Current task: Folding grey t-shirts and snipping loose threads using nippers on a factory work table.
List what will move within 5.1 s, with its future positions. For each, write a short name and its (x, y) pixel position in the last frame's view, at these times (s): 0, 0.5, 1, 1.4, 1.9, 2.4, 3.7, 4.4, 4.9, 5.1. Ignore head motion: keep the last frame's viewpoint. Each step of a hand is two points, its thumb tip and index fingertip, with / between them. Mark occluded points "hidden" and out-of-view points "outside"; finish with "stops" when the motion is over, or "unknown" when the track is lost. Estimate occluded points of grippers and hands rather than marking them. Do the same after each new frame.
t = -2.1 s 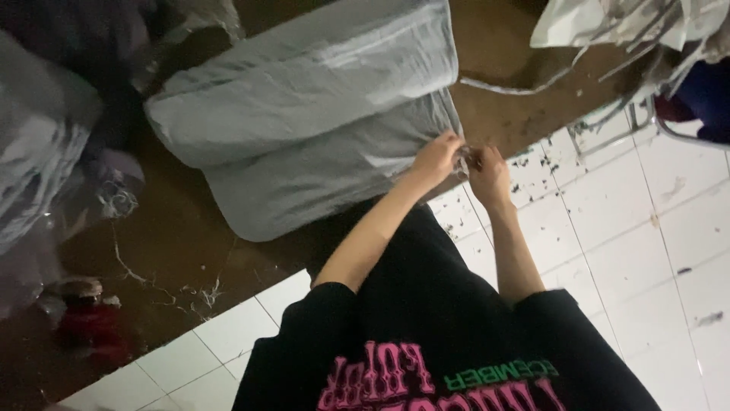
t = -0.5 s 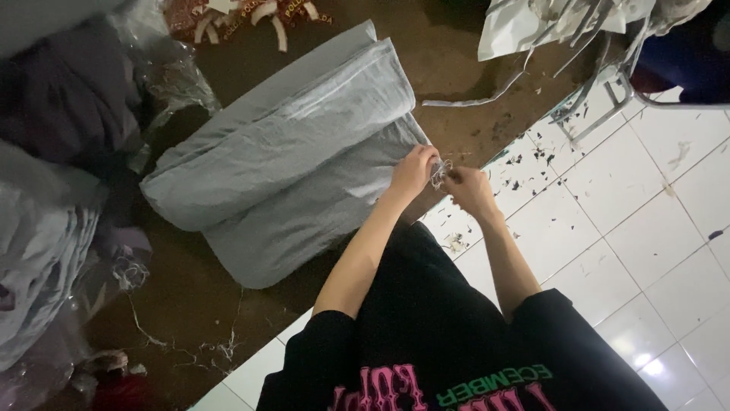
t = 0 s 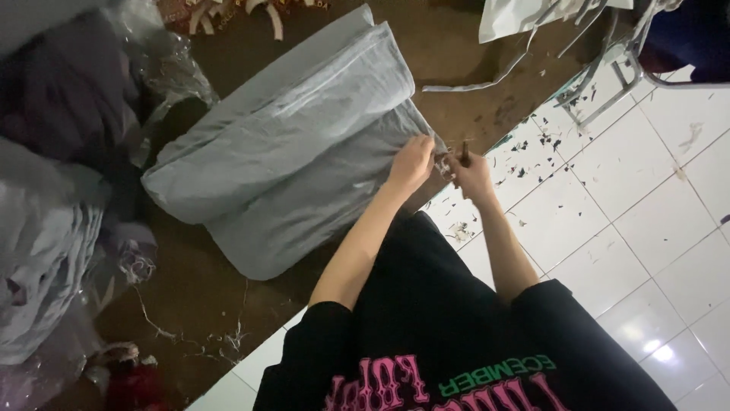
dark thread nippers: (464, 154) (443, 158) (445, 165) (460, 155) (457, 148) (443, 154) (430, 151) (443, 152) (450, 149) (430, 166)
left hand: (429, 156)/(432, 149) (426, 149)/(437, 144) (426, 155)/(443, 148) (436, 150)/(441, 148) (426, 137)/(425, 137) (420, 135)/(420, 136) (413, 136)/(414, 139) (430, 147)/(431, 144) (415, 147)/(415, 144) (410, 143)/(409, 143)
right hand: (445, 160)/(446, 166) (436, 164)/(447, 148) (441, 170)/(439, 174) (449, 155)/(455, 157) (439, 149)/(440, 150) (430, 160)/(436, 159) (415, 157)/(426, 143) (436, 155)/(441, 159) (433, 154)/(442, 147) (419, 173)/(426, 168)

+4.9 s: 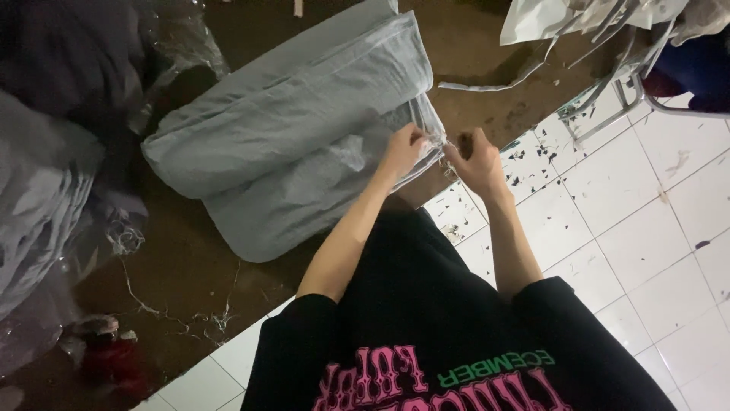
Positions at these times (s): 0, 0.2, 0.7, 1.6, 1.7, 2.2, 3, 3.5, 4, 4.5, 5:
grey t-shirt stack: (299, 129) (299, 130) (298, 129) (299, 129) (299, 129) (300, 139) (310, 140) (311, 146) (307, 138) (300, 146) (293, 134)
dark thread nippers: (464, 145) (442, 160) (440, 156) (508, 130) (518, 121) (448, 143) (498, 151) (459, 145) (454, 142) (475, 131) (393, 37)
left hand: (427, 140)/(426, 138) (422, 136)/(421, 135) (425, 137)/(424, 137) (469, 162)/(469, 161) (504, 210)/(503, 202) (279, 208)/(264, 198) (236, 262)/(230, 261) (252, 280)/(255, 277) (245, 263)/(234, 264) (204, 265)/(192, 269) (178, 158)/(141, 149)
right hand: (447, 148)/(456, 143) (429, 166)/(437, 162) (429, 163)/(431, 163) (487, 134)/(493, 129) (502, 123)/(509, 116) (445, 153)/(445, 137) (486, 152)/(484, 157) (444, 146)/(454, 142) (435, 149)/(452, 141) (457, 135)/(462, 121) (382, 43)/(392, 14)

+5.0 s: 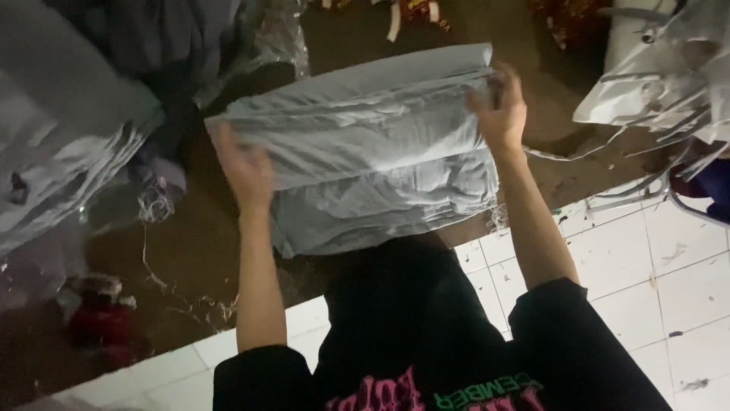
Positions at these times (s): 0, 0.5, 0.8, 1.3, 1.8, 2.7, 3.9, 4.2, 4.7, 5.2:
grey t-shirt stack: (365, 151) (367, 147) (361, 148) (360, 149) (371, 158) (373, 160) (366, 160) (368, 161) (368, 167) (372, 168)
dark thread nippers: (494, 89) (508, 148) (508, 227) (500, 213) (522, 217) (501, 211) (516, 225) (520, 217) (503, 215) (535, 202)
left hand: (251, 146)/(218, 128) (293, 197)/(256, 186) (285, 244)/(260, 240) (276, 245)/(263, 246) (396, 215)/(394, 206) (484, 199)/(485, 194) (496, 207)/(487, 208) (493, 211)/(489, 210) (491, 214)/(487, 213) (514, 244)/(513, 235)
right hand: (482, 91)/(500, 67) (489, 147)/(506, 130) (505, 229)/(511, 234) (490, 211)/(497, 200) (504, 213)/(507, 211) (491, 221)/(497, 210) (503, 219)/(503, 219) (506, 220)/(516, 215) (498, 218)/(508, 218) (522, 209)/(533, 197)

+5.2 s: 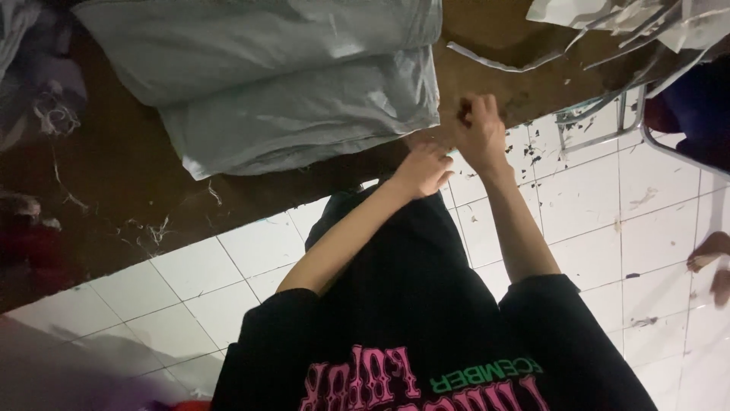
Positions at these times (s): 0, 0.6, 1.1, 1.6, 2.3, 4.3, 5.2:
grey t-shirt stack: (283, 71) (283, 69) (283, 52) (286, 49) (285, 49) (263, 62) (263, 70)
dark thread nippers: (465, 113) (437, 122) (443, 95) (446, 98) (415, 114) hidden (444, 120)
left hand: (449, 165)/(449, 156) (411, 128)/(409, 116) (414, 113)/(425, 100) (415, 97)/(413, 95) (406, 90)/(402, 89) (139, 168)/(115, 159) (120, 197)/(113, 185)
right hand: (451, 121)/(463, 107) (431, 128)/(432, 107) (430, 98)/(429, 102) (424, 101)/(426, 104) (401, 119)/(412, 125) (512, 267)/(513, 259) (416, 113)/(414, 106)

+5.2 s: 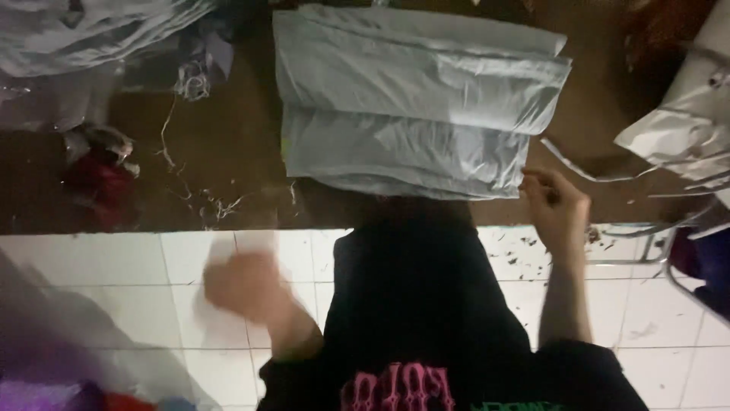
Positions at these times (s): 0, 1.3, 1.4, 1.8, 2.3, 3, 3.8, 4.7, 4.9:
dark thread nippers: (550, 194) (533, 196) (536, 189) (535, 188) (529, 194) (558, 69) (552, 59) (448, 168) (454, 167)
left hand: (271, 166)/(272, 155) (230, 200)/(225, 193) (219, 197)/(214, 193) (296, 166)/(290, 164) (275, 167)/(272, 162) (299, 38)/(279, 16) (290, 24)/(274, 22) (333, 139)/(315, 113) (396, 152)/(405, 135)
right hand: (526, 181)/(525, 175) (517, 189)/(519, 199) (513, 183)/(522, 192) (517, 183)/(523, 198) (515, 187)/(517, 202) (537, 63)/(572, 45) (533, 46)/(560, 52) (435, 168)/(453, 168) (440, 164)/(453, 166)

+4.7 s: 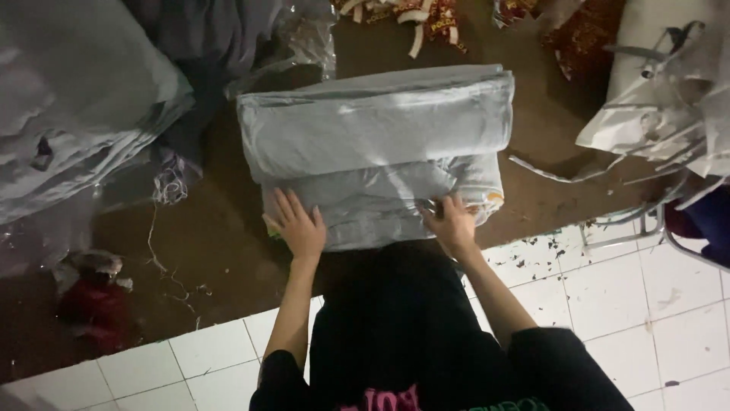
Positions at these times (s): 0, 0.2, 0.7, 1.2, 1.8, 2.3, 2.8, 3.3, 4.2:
dark thread nippers: (437, 208) (442, 205) (487, 205) (458, 200) (474, 186) (440, 200) (432, 194) (528, 198) (474, 89)
left hand: (321, 208)/(298, 189) (384, 207)/(388, 191) (428, 187)/(429, 182) (423, 200)/(430, 189) (435, 191)/(436, 187) (415, 179)/(415, 177) (416, 183)/(416, 179) (265, 275)/(266, 289) (299, 128)/(290, 88)
right hand: (424, 210)/(441, 207) (428, 206)/(440, 205) (464, 205)/(467, 202) (435, 200)/(441, 207) (455, 184)/(458, 191) (428, 205)/(440, 201) (417, 193)/(423, 205) (512, 189)/(522, 189) (458, 104)/(470, 72)

